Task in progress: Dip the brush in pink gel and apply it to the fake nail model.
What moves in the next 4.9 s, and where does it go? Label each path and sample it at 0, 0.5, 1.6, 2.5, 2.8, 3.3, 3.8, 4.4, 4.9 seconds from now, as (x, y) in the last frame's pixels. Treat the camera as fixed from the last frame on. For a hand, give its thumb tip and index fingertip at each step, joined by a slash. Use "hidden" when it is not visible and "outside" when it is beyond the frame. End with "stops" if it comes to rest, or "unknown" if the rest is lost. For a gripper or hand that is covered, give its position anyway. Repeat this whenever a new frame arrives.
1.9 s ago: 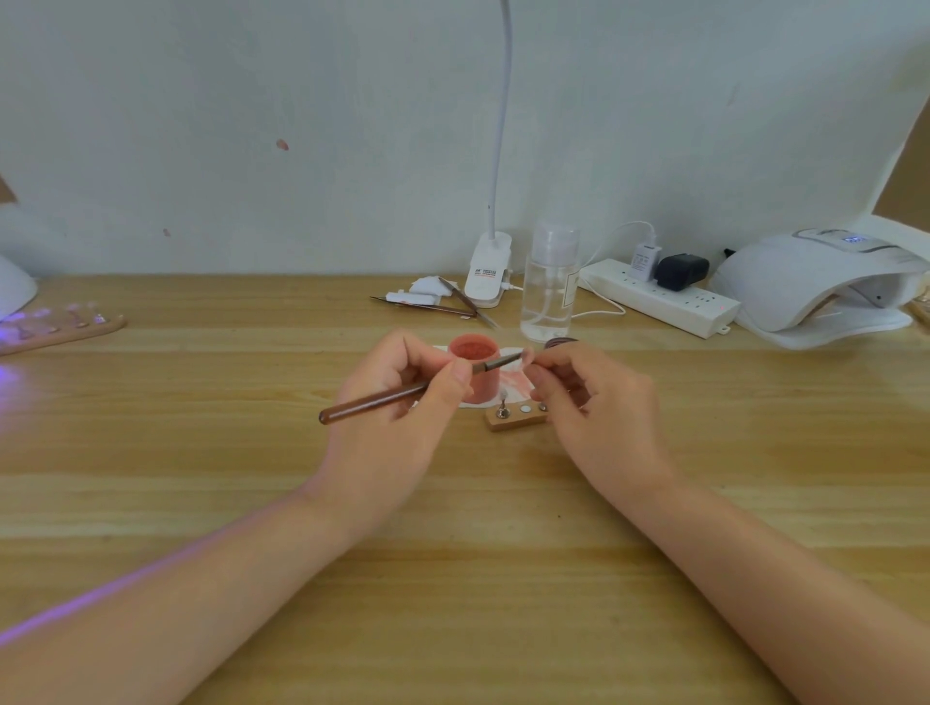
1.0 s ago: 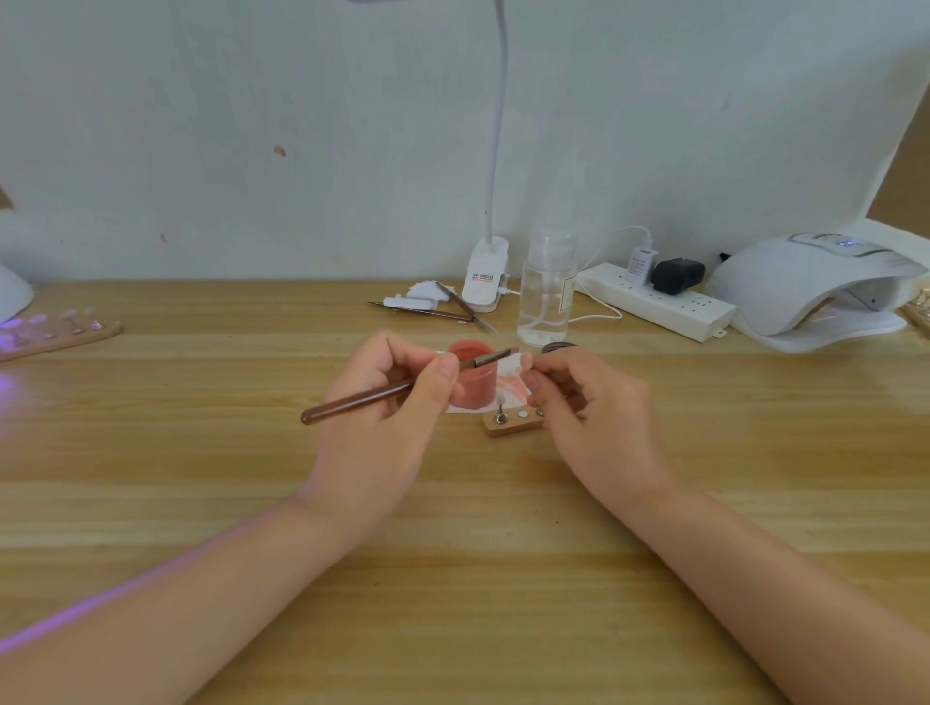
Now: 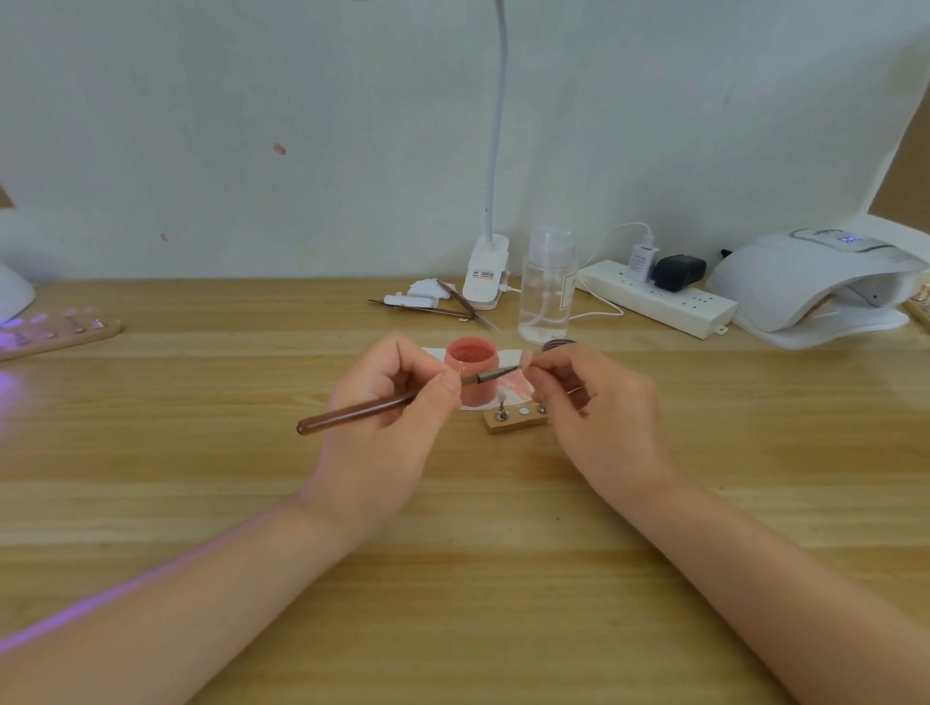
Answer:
brown-handled nail brush: (410, 397) (414, 406) (378, 375) (377, 375) (380, 375) (382, 378) (433, 415) (429, 432) (426, 418)
fake nail on metal peg: (527, 363) (536, 356) (521, 400) hidden hidden hidden hidden hidden hidden
fake nail on metal peg: (501, 408) (501, 408) (501, 408) (517, 401) (517, 397) (511, 398) (520, 371) stops
left hand: (456, 376)/(448, 389) (458, 391)/(451, 397) (413, 357)/(417, 362) (414, 357)/(422, 363) (416, 356)/(417, 364) (414, 359)/(418, 365) (470, 395)/(469, 393) (467, 403)/(463, 410) (470, 393)/(464, 407)
right hand: (530, 374)/(526, 367) (537, 362)/(534, 360) (515, 387)/(519, 406) (525, 387)/(551, 421) (507, 392)/(520, 406) (507, 393)/(520, 416) (512, 379)/(510, 377) stops

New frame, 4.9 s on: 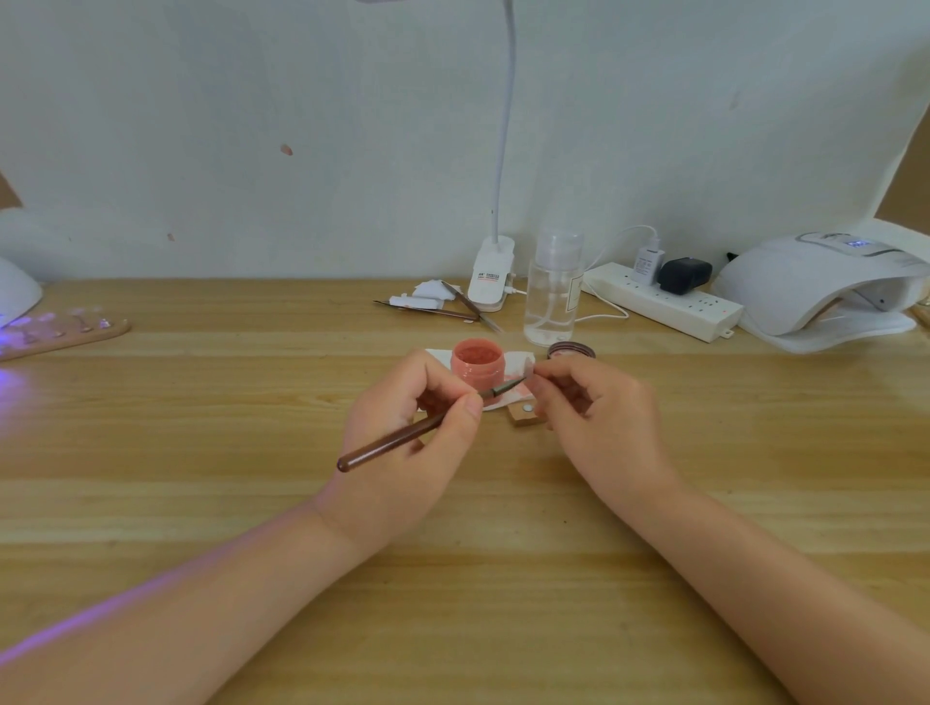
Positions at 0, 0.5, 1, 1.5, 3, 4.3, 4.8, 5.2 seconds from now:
brown-handled nail brush: (434, 420) (414, 293) (453, 296) (399, 301) (435, 358) (448, 429) (444, 427) (451, 411)
left hand: (479, 395)/(472, 408) (440, 294)/(441, 309) (463, 310)/(463, 326) (414, 303)/(412, 307) (474, 344)/(475, 352) (486, 401)/(477, 410) (486, 405)/(479, 411) (488, 398)/(491, 393)

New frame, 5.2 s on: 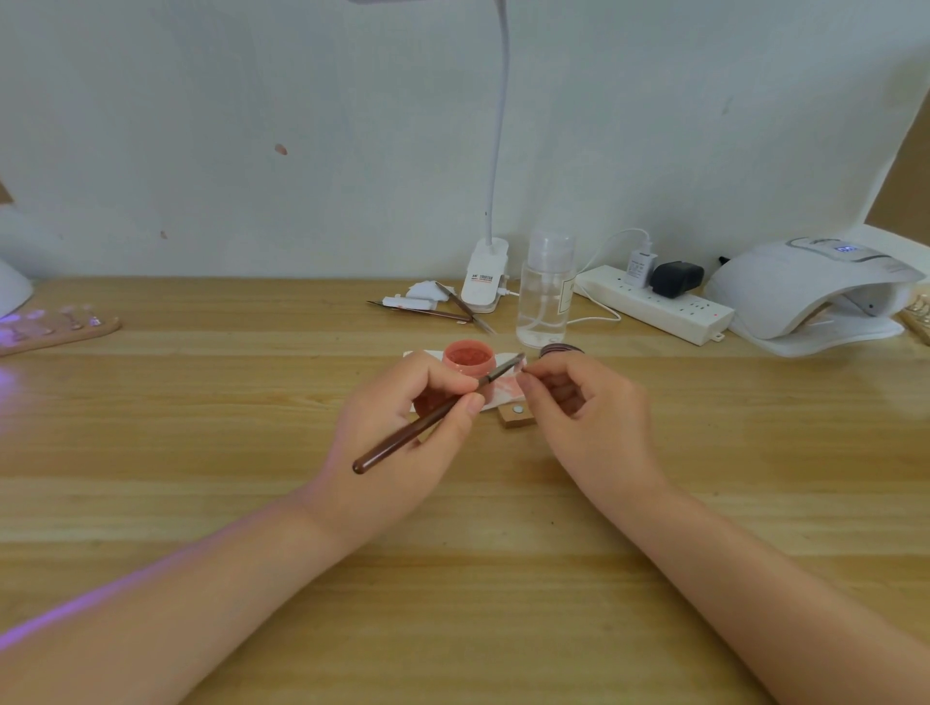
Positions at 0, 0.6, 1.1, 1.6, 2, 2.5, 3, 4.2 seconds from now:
brown-handled nail brush: (439, 411) (437, 422) (431, 417) (422, 419) (421, 421) (423, 284) (419, 300) (382, 298)
left hand: (476, 399)/(479, 394) (480, 402)/(476, 403) (475, 400)/(471, 395) (466, 399)/(464, 400) (465, 401)/(457, 409) (440, 295)/(437, 306) (437, 316)/(435, 318) (402, 282)/(399, 306)

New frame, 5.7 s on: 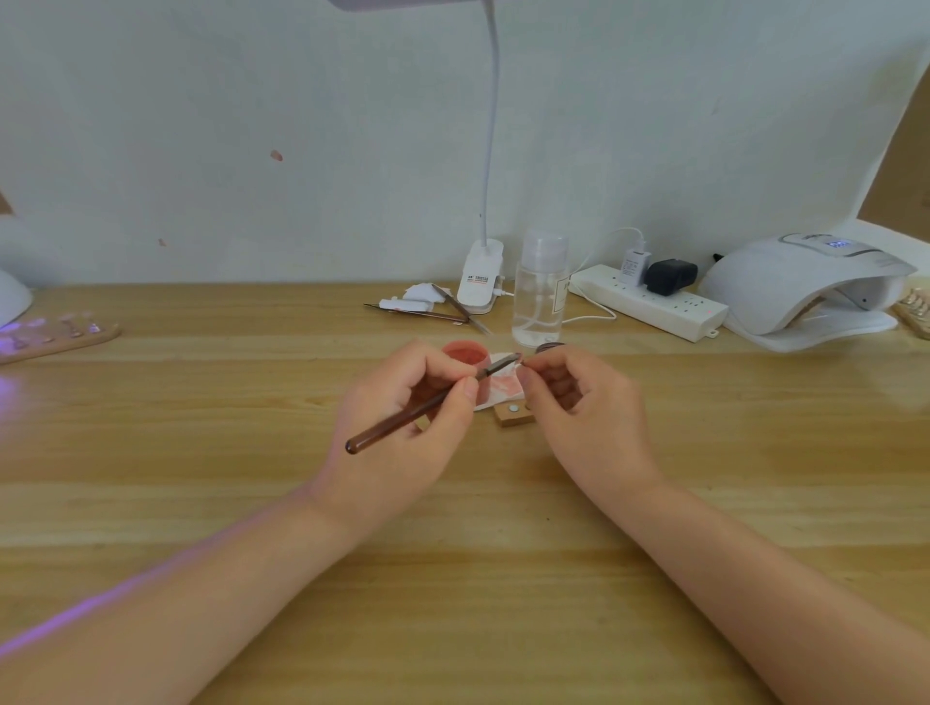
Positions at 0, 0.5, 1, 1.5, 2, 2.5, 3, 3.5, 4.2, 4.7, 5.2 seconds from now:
brown-handled nail brush: (434, 401) (430, 392) (430, 379) (448, 405) (446, 403) (445, 402) (447, 402) (448, 403) (432, 397) (416, 292) (439, 299)
left hand: (470, 384)/(484, 386) (471, 372)/(477, 381) (472, 367)/(475, 351) (482, 389)/(496, 376) (481, 385)/(489, 377) (479, 386)/(489, 380) (483, 393)/(491, 374) (485, 394)/(493, 377) (469, 380)/(474, 378) (426, 288)/(431, 313) (447, 310)/(449, 329)

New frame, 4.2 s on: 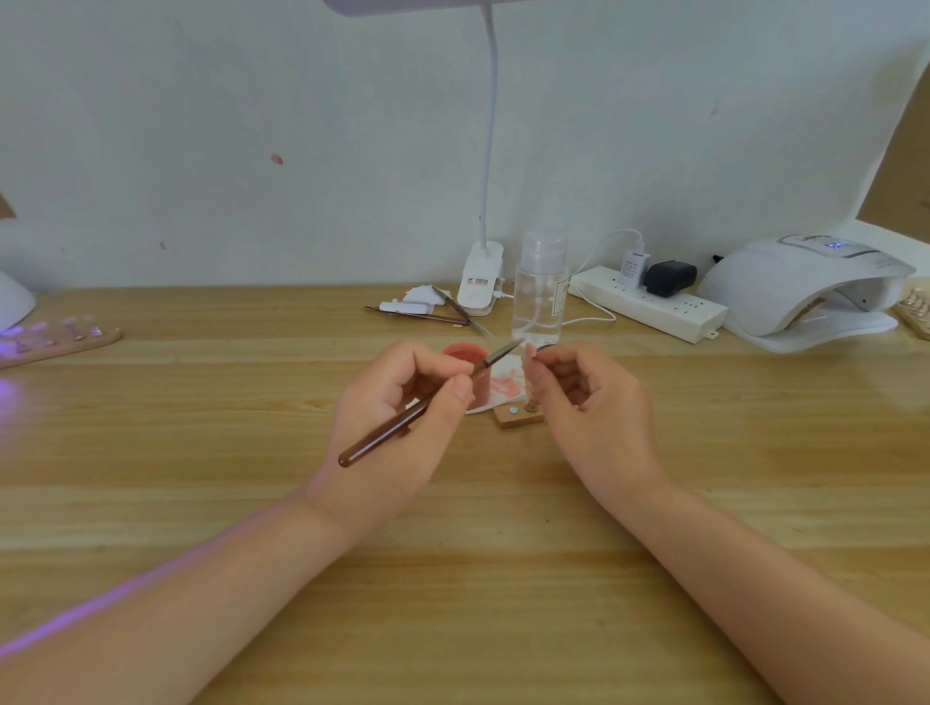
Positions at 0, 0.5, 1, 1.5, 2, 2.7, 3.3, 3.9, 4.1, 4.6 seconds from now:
brown-handled nail brush: (432, 400) (416, 295) (439, 302) (377, 313) (360, 313) (355, 328) (360, 320) (358, 320) (356, 318) (353, 289)
fake nail on metal peg: (532, 356) (514, 366) stops
left hand: (468, 382)/(473, 380) (425, 291)/(431, 315) (446, 312)/(449, 332) (393, 307)/(393, 318) (376, 311)/(378, 320) (367, 324)/(370, 331) (375, 322)/(385, 325) (372, 323)/(383, 325) (370, 322)/(380, 325) (370, 270)/(373, 297)
right hand: (526, 363)/(525, 360) (514, 375)/(511, 367) (515, 375)/(512, 367) (513, 379)/(511, 375) stops

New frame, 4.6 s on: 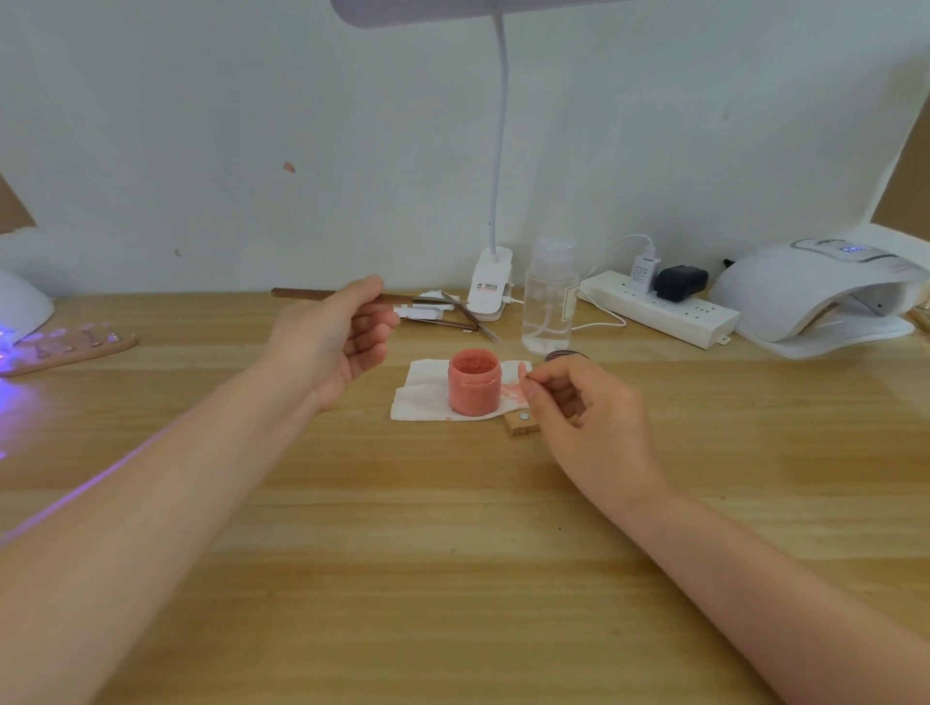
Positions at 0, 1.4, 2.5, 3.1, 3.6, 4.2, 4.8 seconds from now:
brown-handled nail brush: (365, 297) (429, 425) (430, 422) (397, 403) (385, 392) (381, 395) (375, 392)
fake nail on metal peg: (523, 375) (530, 374) (532, 373) (549, 363) (530, 372) (523, 404) (523, 408)
left hand: (382, 277)/(385, 304) (468, 400)/(471, 406) (478, 392)/(474, 400) (433, 373)/(437, 383) (411, 365)/(419, 377) (403, 371)/(412, 380) (396, 366)/(408, 378)
right hand: (523, 387)/(521, 384) (526, 384)/(526, 382) (526, 383)/(526, 382) (541, 369)/(538, 359) (526, 381)/(525, 387) (519, 395)/(522, 413) (631, 391)/(667, 386)

